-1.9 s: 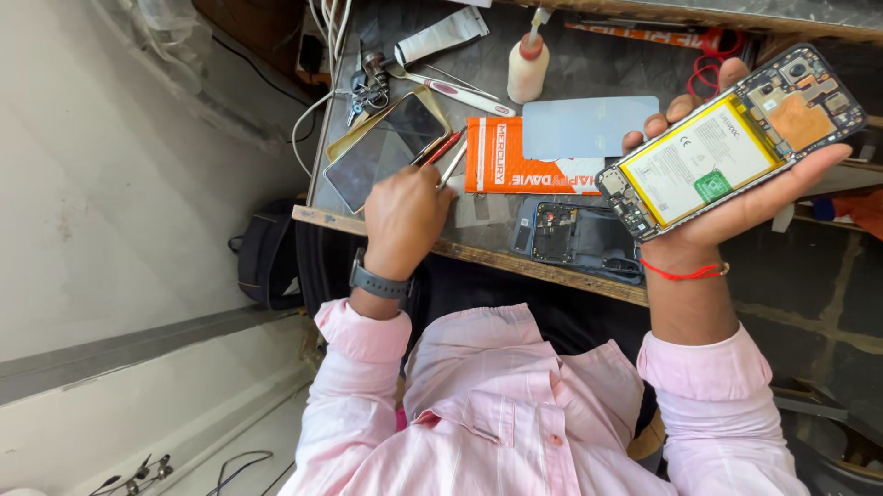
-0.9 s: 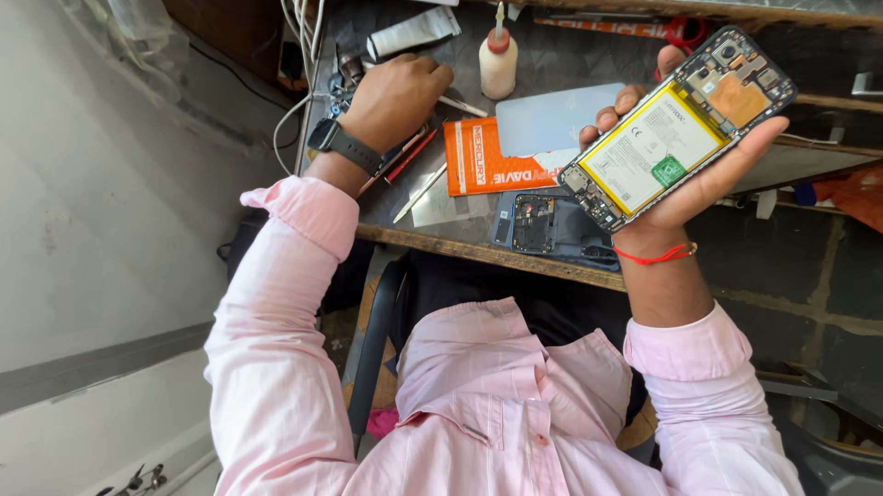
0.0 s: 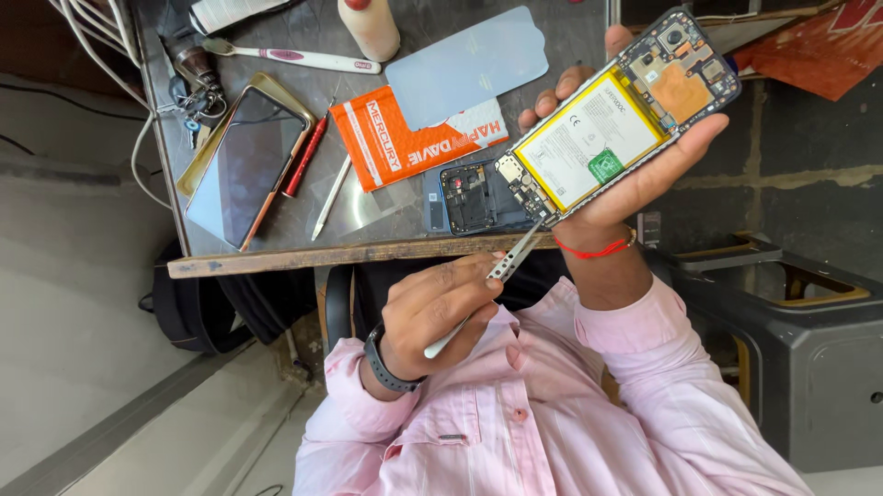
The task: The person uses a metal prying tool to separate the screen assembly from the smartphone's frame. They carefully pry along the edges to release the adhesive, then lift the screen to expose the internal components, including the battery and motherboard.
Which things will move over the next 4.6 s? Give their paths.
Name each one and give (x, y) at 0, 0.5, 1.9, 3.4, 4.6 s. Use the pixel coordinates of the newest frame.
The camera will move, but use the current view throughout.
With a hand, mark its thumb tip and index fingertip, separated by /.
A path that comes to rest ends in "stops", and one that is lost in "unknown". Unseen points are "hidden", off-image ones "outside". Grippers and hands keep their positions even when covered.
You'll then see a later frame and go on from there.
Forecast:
smartphone frame with yellow-edged battery: (618, 118) (622, 127) (635, 126) (630, 146) (644, 124)
metal tweezers: (486, 287) (484, 283) (510, 290) (443, 297) (471, 295)
left hand: (498, 299)/(490, 282) (496, 295)/(485, 281) (521, 302)/(525, 291) (447, 318)/(451, 307) (483, 304)/(485, 299)
right hand: (739, 130)/(613, 57) (731, 161)/(620, 66) (751, 150)/(644, 62) (747, 195)/(631, 91) (750, 179)/(641, 82)

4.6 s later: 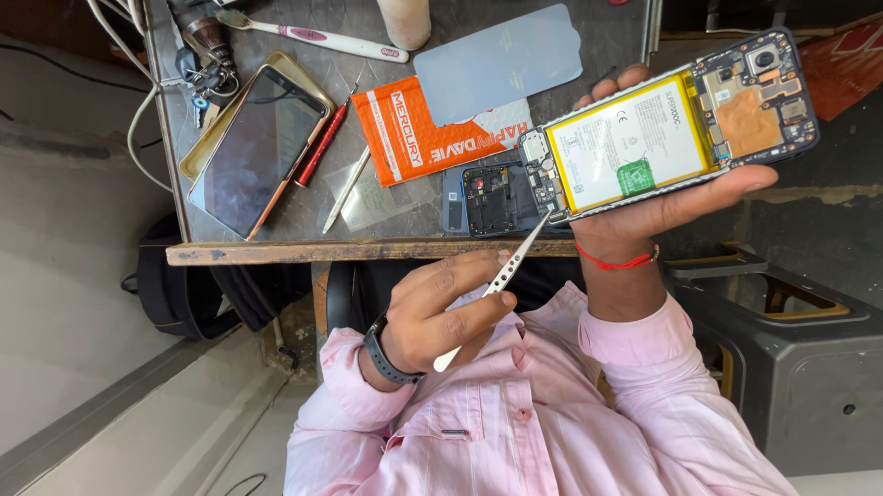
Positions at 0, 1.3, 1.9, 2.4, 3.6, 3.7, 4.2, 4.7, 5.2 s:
smartphone frame with yellow-edged battery: (668, 128) (640, 149) (624, 162) (615, 186) (634, 185) (639, 185) (638, 186) (640, 187) (655, 178)
metal tweezers: (494, 289) (457, 224) (471, 153) (448, 164) (394, 339) (407, 345) (425, 335) (438, 336) (468, 342)
left hand: (500, 298)/(507, 294) (487, 264)/(481, 233) (550, 274)/(498, 210) (531, 300)/(470, 225) (350, 390)/(414, 323) (383, 383)/(418, 330) (423, 347)/(437, 314) (431, 358)/(452, 323) (466, 346)/(478, 333)
right hand: (768, 190)/(669, 86) (733, 227)/(641, 103) (713, 238)/(618, 114) (661, 273)/(636, 119) (599, 272)/(631, 129) (600, 272)/(641, 127) (600, 274)/(648, 128) (602, 275)/(641, 126) (604, 251)/(669, 108)

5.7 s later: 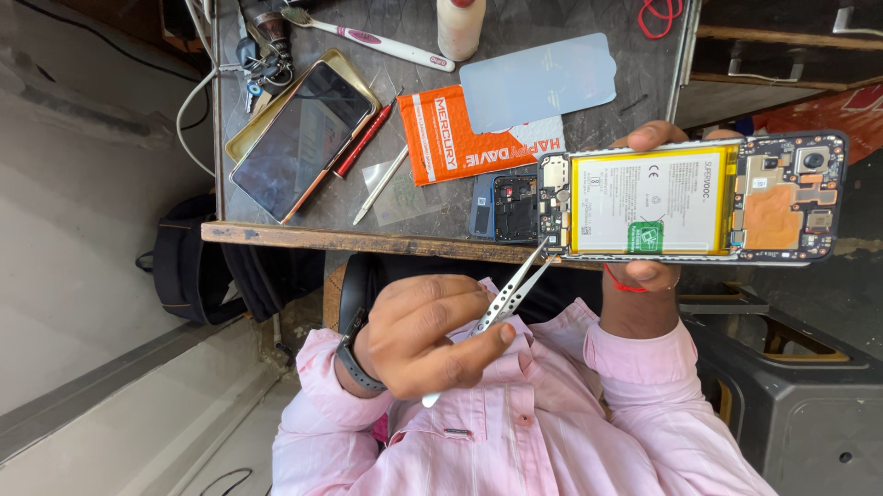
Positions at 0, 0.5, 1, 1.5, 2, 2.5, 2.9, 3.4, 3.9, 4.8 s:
smartphone frame with yellow-edged battery: (690, 200) (686, 195) (679, 202) (657, 214) (652, 225) (648, 212) (605, 183) (570, 133) (548, 119) (543, 121)
phone screen assembly with silver back: hidden hidden hidden hidden hidden hidden (623, 194) (610, 161) (600, 168) (616, 192)
metal tweezers: (490, 320) (499, 315) (433, 199) (475, 182) (469, 193) (474, 178) (499, 156) (486, 139) (469, 142) (465, 145)
left hand: (497, 324)/(503, 323) (516, 320)/(514, 324) (502, 297)/(472, 238) (542, 302)/(494, 216) (537, 314)/(485, 231) (536, 294)/(495, 215) (543, 261)/(514, 193) (522, 211)/(498, 160) (492, 196)/(483, 158) (484, 200)/(474, 160)
right hand: (629, 263)/(713, 137) (630, 254)/(711, 130) (618, 264)/(696, 140) (609, 288)/(675, 157) (640, 243)/(663, 167) (617, 266)/(662, 157) (563, 249)/(585, 134) (552, 217)/(560, 136) (564, 222)/(577, 99) (585, 256)/(569, 128)

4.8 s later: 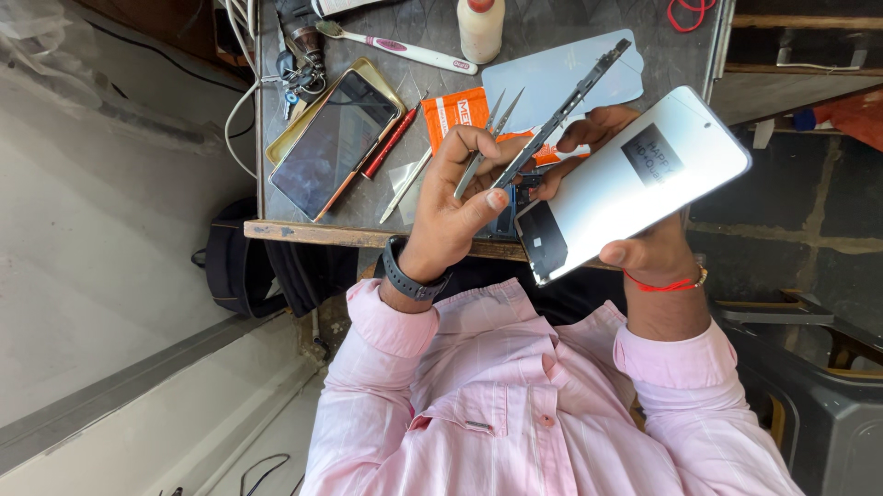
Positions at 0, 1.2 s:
smartphone frame with yellow-edged battery: (560, 117) (454, 108)
phone screen assembly with silver back: (632, 185) (683, 183)
left hand: (501, 195)/(493, 158) (445, 195)/(461, 131)
right hand: (598, 248)/(586, 124) (684, 248)/(658, 111)

